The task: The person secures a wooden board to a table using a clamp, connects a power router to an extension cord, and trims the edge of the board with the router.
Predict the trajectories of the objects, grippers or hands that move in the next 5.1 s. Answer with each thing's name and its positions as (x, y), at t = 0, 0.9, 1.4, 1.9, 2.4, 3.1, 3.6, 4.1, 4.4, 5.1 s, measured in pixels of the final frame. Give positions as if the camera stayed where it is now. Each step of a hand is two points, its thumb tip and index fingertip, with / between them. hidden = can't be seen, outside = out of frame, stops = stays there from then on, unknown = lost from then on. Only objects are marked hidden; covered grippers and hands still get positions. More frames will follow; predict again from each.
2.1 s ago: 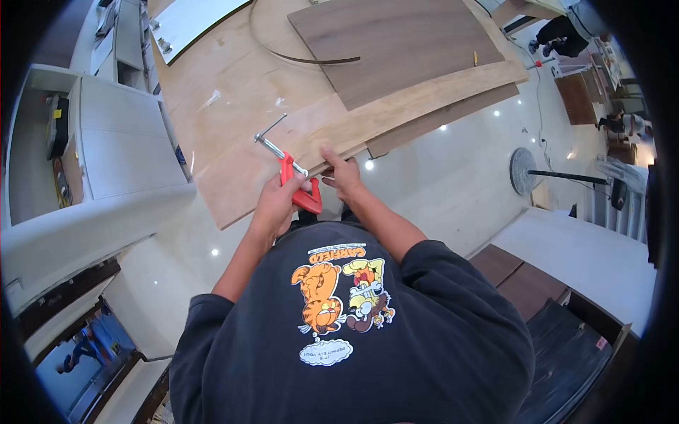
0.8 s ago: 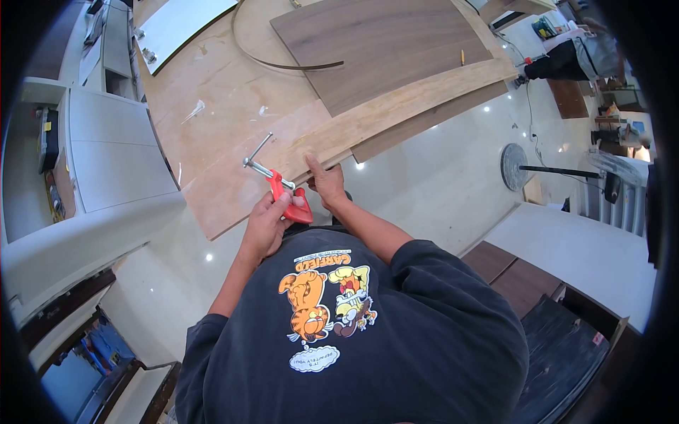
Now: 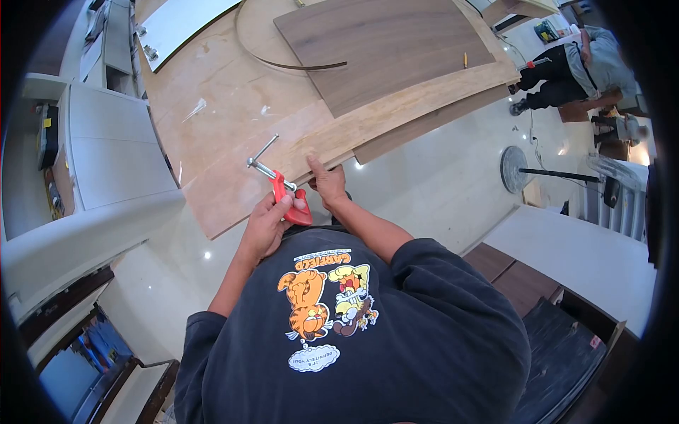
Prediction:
left hand: (284, 195)/(294, 194) (283, 198)/(292, 196) (278, 195)/(290, 192) (279, 195)/(289, 191) (297, 214)/(298, 199) (312, 217)/(307, 198) (310, 219)/(305, 199) (301, 203)/(298, 192) (296, 205)/(294, 194) (298, 199)/(296, 196)
right hand: (307, 157)/(314, 160) (308, 157)/(314, 159) (309, 156)/(315, 158) (309, 156)/(315, 157) (309, 158)/(315, 161) (310, 156)/(300, 169) (311, 157)/(301, 168) (311, 157)/(298, 166) stops

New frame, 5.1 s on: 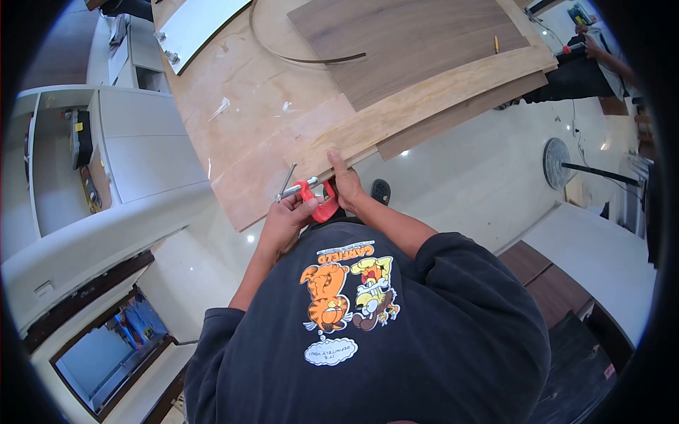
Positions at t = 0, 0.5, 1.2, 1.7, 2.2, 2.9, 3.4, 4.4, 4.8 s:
red C-clamp: (315, 205) (316, 203) (316, 203) (321, 198) (325, 189) (323, 194) (310, 194) (249, 212) (249, 222)
long light wooden plank: (426, 100) (426, 99) (427, 99) (417, 102) (410, 106) (414, 103) (416, 102) (419, 100) (410, 105)
left hand: (313, 199)/(314, 194) (317, 202)/(315, 193) (303, 203)/(304, 193) (303, 186)/(289, 153) (302, 192)/(285, 154) (300, 192)/(281, 155) (317, 206)/(310, 186) (239, 186)/(240, 188) (246, 198)/(245, 205)

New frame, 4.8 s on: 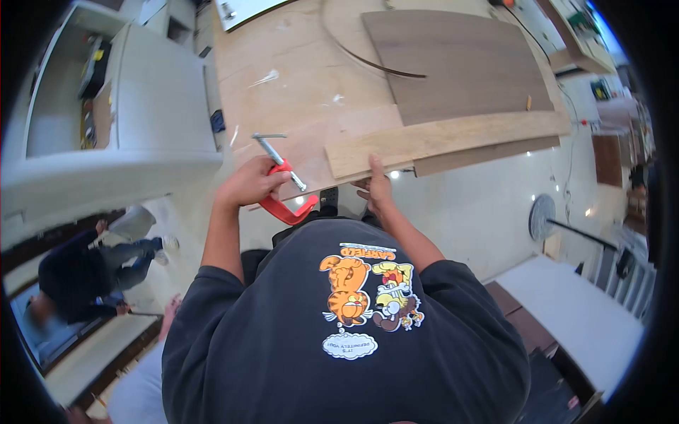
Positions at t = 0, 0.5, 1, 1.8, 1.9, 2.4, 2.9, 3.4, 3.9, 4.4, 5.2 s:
red C-clamp: (280, 201) (304, 212) (315, 214) (286, 107) stops
long light wooden plank: (454, 135) (449, 137) (455, 137) (457, 137) (453, 137) (446, 138) (440, 139) (449, 139) (448, 138) (453, 136) (450, 141)
left hand: (289, 175)/(283, 182) (305, 211)/(301, 205) (322, 196)/(318, 197) (251, 93)/(257, 94) (258, 91)/(264, 94) (336, 154)/(322, 147) (339, 157)/(323, 146) (338, 152)/(324, 144) (339, 154)/(324, 143) (339, 155)/(323, 144) (339, 159)/(328, 115)
right hand: (374, 156)/(359, 167) (373, 155)/(357, 162) (372, 155)/(354, 165) (374, 158)/(358, 166) (375, 157)/(360, 166) (375, 158)/(362, 166) (338, 170)/(334, 175) (339, 168)/(341, 169) stops

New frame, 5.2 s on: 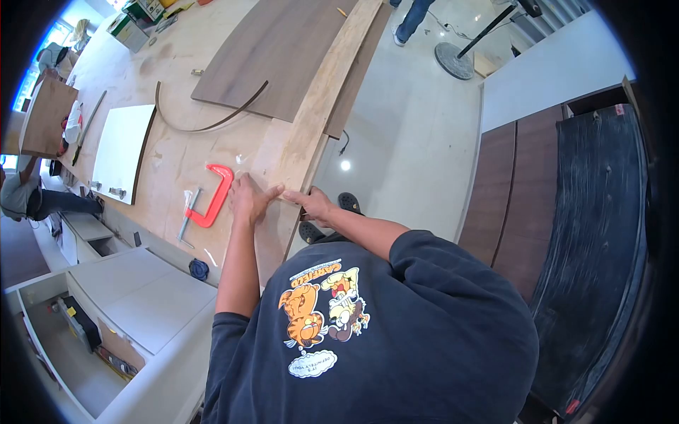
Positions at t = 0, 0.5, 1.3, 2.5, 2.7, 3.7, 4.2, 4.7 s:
left hand: (281, 189)/(243, 175) (280, 189)/(244, 176) (278, 190)/(245, 186) (278, 191)/(249, 186) (278, 192)/(248, 185) (283, 192)/(250, 187) (284, 193)/(253, 188) (305, 197)/(281, 180)
right hand: (286, 194)/(288, 192) (292, 185)/(296, 184) (293, 179)/(298, 183) (333, 123)/(327, 132) (333, 124)/(327, 133) (336, 125)/(329, 132) (339, 125)/(333, 135) (326, 149)/(327, 154)

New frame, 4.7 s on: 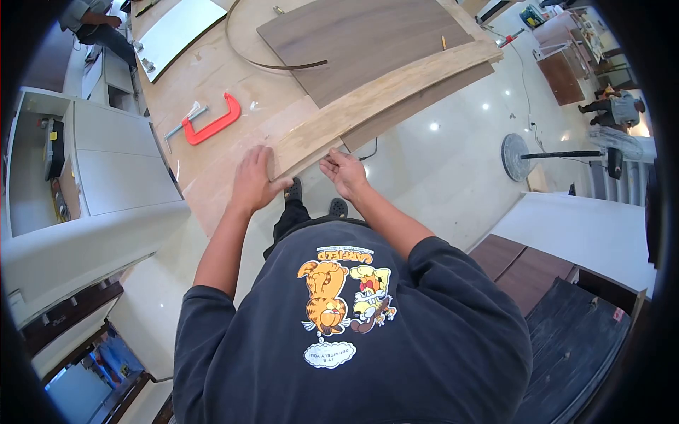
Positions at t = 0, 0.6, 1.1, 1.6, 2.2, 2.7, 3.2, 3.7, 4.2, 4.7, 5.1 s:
left hand: (280, 178)/(271, 149) (275, 183)/(270, 149) (275, 184)/(271, 147) (271, 183)/(269, 151) (274, 182)/(269, 151) (257, 161)/(242, 133) (270, 134)/(255, 120) (272, 138)/(256, 119) (274, 161)/(262, 144) (274, 163)/(248, 118) (273, 162)/(251, 119)
right hand: (331, 150)/(329, 154) (329, 145)/(326, 149) (329, 145)/(326, 149) (329, 146)/(327, 149) (298, 173)/(293, 150) (300, 166)/(282, 145) (299, 165)/(283, 146) (301, 165)/(282, 144) (293, 190)/(288, 170) (349, 142)/(350, 144) (336, 147)/(339, 147)

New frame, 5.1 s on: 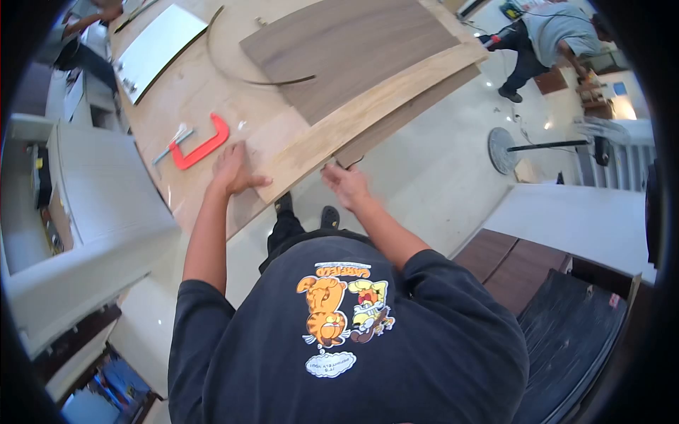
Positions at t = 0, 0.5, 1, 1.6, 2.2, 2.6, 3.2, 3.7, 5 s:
long light wooden plank: (361, 114) (384, 100) (405, 90) (374, 104) (373, 110) (370, 109) stops
left hand: (267, 185)/(240, 140) (264, 184)/(253, 128) (294, 153)/(273, 114) (296, 148)/(276, 114) (298, 147)/(284, 114) (295, 146)/(296, 136) stops
right hand: (328, 164)/(331, 164) (299, 169)/(301, 178) stops

